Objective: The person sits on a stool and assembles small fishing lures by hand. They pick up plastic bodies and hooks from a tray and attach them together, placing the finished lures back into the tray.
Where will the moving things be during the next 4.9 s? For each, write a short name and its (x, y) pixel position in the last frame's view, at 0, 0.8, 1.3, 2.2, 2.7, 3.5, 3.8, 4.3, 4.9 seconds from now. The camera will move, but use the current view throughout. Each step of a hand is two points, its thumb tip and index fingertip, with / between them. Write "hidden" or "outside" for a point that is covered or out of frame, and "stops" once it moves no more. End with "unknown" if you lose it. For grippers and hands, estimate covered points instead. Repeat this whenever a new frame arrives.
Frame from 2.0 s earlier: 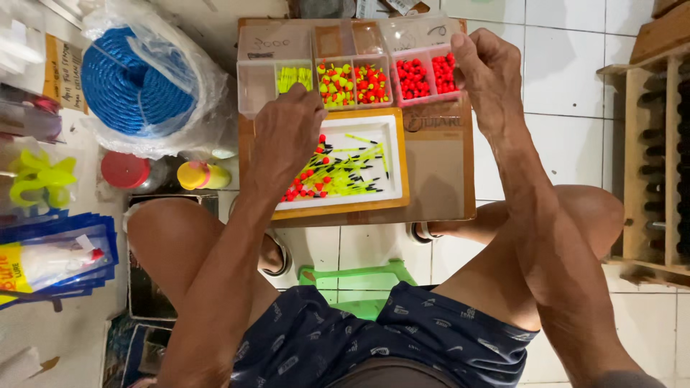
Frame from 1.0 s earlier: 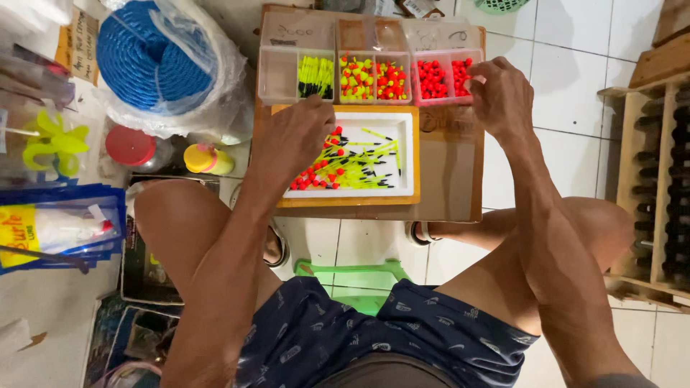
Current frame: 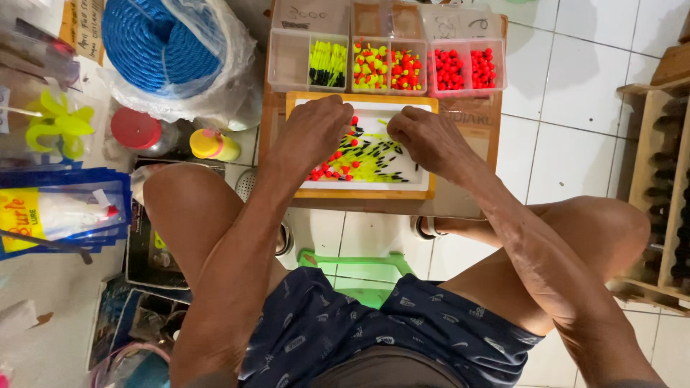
yellow lure stem with black tip: (384, 124) (397, 119) (372, 92) (329, 46) hidden hidden hidden hidden hidden
yellow lure stem with black tip: hidden hidden hidden (383, 129) (384, 126) (410, 102) (400, 95) (358, 60) (347, 64)
left hand: (344, 129)/(341, 130) (397, 133)/(405, 111) (373, 92)/(375, 101) (334, 53)/(316, 67) (333, 64)/(333, 52) (410, 114)/(415, 100) (402, 111)/(406, 102) (352, 63)/(363, 65) (357, 65)/(344, 70)
right hand: (395, 134)/(396, 136) (395, 118)/(394, 107) (429, 86)/(424, 82) (410, 132)/(398, 131) (412, 134)/(396, 129) (408, 99)/(407, 89) (405, 105)/(405, 87) (472, 63)/(468, 48) (469, 64)/(465, 52)

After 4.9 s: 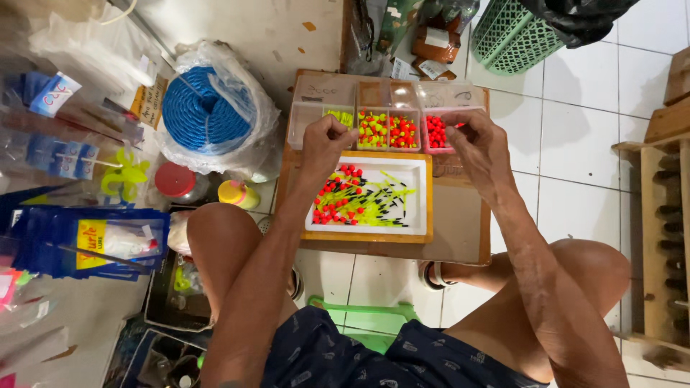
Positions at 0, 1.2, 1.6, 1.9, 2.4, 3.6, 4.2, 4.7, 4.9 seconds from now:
left hand: (359, 131)/(348, 134) (359, 134)/(350, 140) (354, 128)/(346, 139) (358, 132)/(351, 140) (351, 125)/(347, 137) (339, 119)/(335, 125) (342, 122)/(344, 125) (333, 133)/(345, 133) (342, 128)/(352, 122)
right hand: (448, 129)/(444, 120) (430, 172)/(421, 165) (429, 173)/(423, 166) (428, 174)/(422, 167) (429, 175)/(422, 169) (429, 175)/(421, 170) (419, 181)/(413, 175) (393, 186)/(401, 182) (397, 184)/(400, 179)

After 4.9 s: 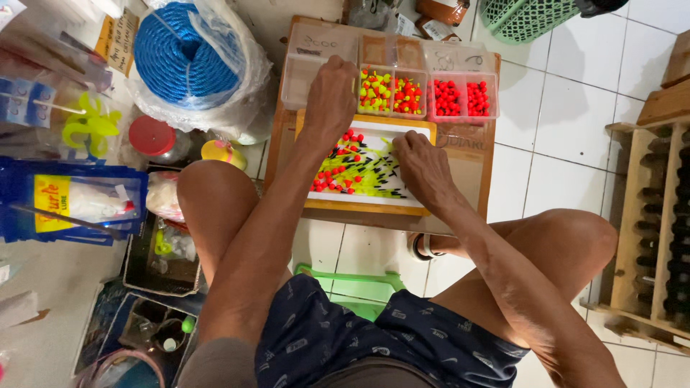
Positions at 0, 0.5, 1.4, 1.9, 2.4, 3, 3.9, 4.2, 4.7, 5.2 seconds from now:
yellow lure stem with black tip: hidden hidden (379, 123) (377, 124) (376, 125) (385, 131) (398, 130) (389, 116) (393, 128) (393, 130)
yellow lure stem with black tip: hidden hidden hidden (378, 150) (378, 153) (404, 149) (406, 159) (407, 152) (408, 141) (407, 145)
left hand: (342, 85)/(354, 79) (369, 98)/(385, 95) (395, 109)/(375, 115) (386, 109)/(372, 117) (381, 102)/(373, 118) (392, 117)/(385, 129) (405, 131)/(404, 128) (392, 115)/(396, 115) (401, 134)/(400, 125) (405, 135)/(398, 130)
right hand: (397, 152)/(401, 146) (396, 147)/(398, 148) (401, 150)/(401, 149) (394, 169)/(394, 161) (398, 155)/(398, 151) (402, 146)/(399, 148) (401, 145)/(396, 150) (417, 136)/(408, 133) (401, 149)/(407, 150) (398, 149)/(408, 149)

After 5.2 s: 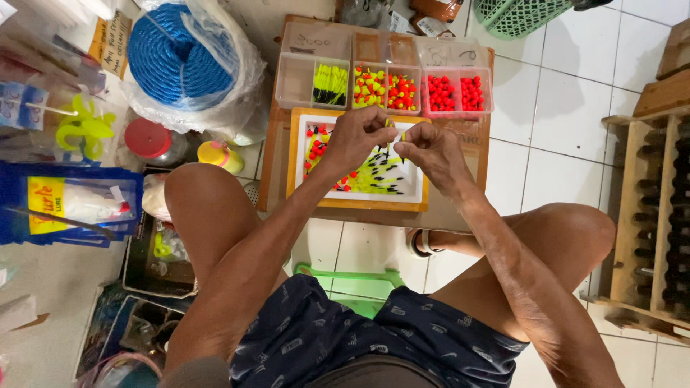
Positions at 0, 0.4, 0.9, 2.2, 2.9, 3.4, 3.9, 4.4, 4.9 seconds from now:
yellow lure stem with black tip: (402, 141) (404, 138) hidden (412, 129) (412, 127) (393, 109) (395, 117) (353, 70) hidden
left hand: (399, 131)/(393, 127) (399, 128)/(399, 121) (401, 131)/(401, 123) (337, 84)/(340, 87) (385, 120)/(409, 103) (390, 120)/(400, 105) (395, 130)/(385, 125) (353, 82)/(349, 88) (338, 84)/(331, 96)
right hand: (393, 145)/(403, 145) (396, 146)/(406, 145) (384, 148)/(391, 147) (405, 134)/(410, 146) (409, 130)/(413, 139) (406, 131)/(406, 131) (405, 137)/(419, 136) (405, 134)/(424, 142) (408, 132)/(417, 143)

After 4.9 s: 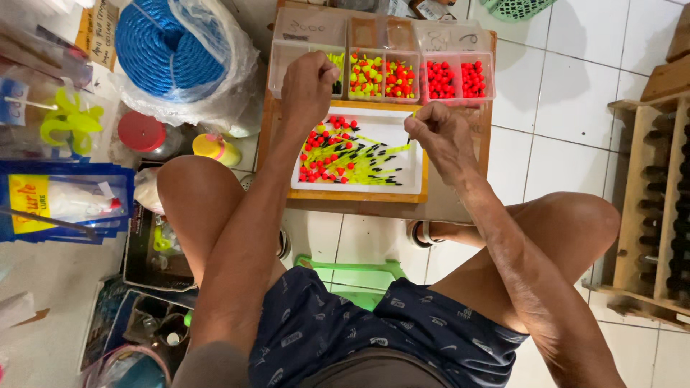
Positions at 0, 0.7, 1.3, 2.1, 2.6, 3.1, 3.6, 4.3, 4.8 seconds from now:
yellow lure stem with black tip: (395, 150) (395, 150) (395, 150) (395, 150) (395, 150) (400, 112) hidden hidden (411, 123)
left hand: (332, 71)/(325, 84) (328, 70)/(327, 64) (399, 113)/(413, 103) (372, 83)/(364, 92) (369, 82)/(367, 93) (364, 82)/(359, 92) (344, 69)/(327, 76) (335, 64)/(333, 68) (383, 98)/(396, 96)
right hand: (404, 120)/(414, 132) (408, 118)/(419, 130) (411, 115)/(412, 113) (402, 146)/(400, 137) (406, 145)/(405, 148) (408, 129)/(400, 131) (408, 125)/(405, 120) (409, 123)/(404, 122) (410, 122)/(411, 120)

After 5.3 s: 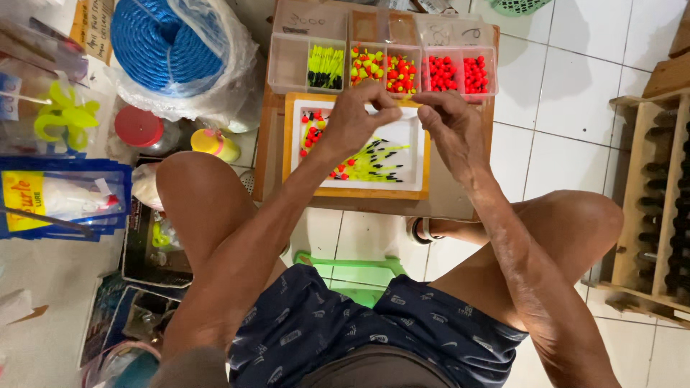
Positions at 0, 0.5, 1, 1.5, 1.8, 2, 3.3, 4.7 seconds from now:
yellow lure stem with black tip: (403, 101) hidden hidden hidden hidden (328, 47) hidden hidden
yellow lure stem with black tip: hidden hidden (369, 135) (386, 133) (389, 129) (390, 127) (409, 112) (391, 104)
left hand: (403, 110)/(399, 110) (373, 76)/(371, 87) (370, 80)/(352, 84) (366, 82)/(354, 89) (350, 67)/(337, 74) (333, 55)/(326, 73) (398, 111)/(411, 106) (396, 115)/(382, 117)
right hand: (421, 106)/(418, 98) (396, 139)/(392, 135) (382, 152)/(382, 145) (396, 139)/(397, 142) (397, 139)/(398, 144) (398, 138)/(398, 142) (409, 118)/(405, 117) (412, 118)/(421, 117)

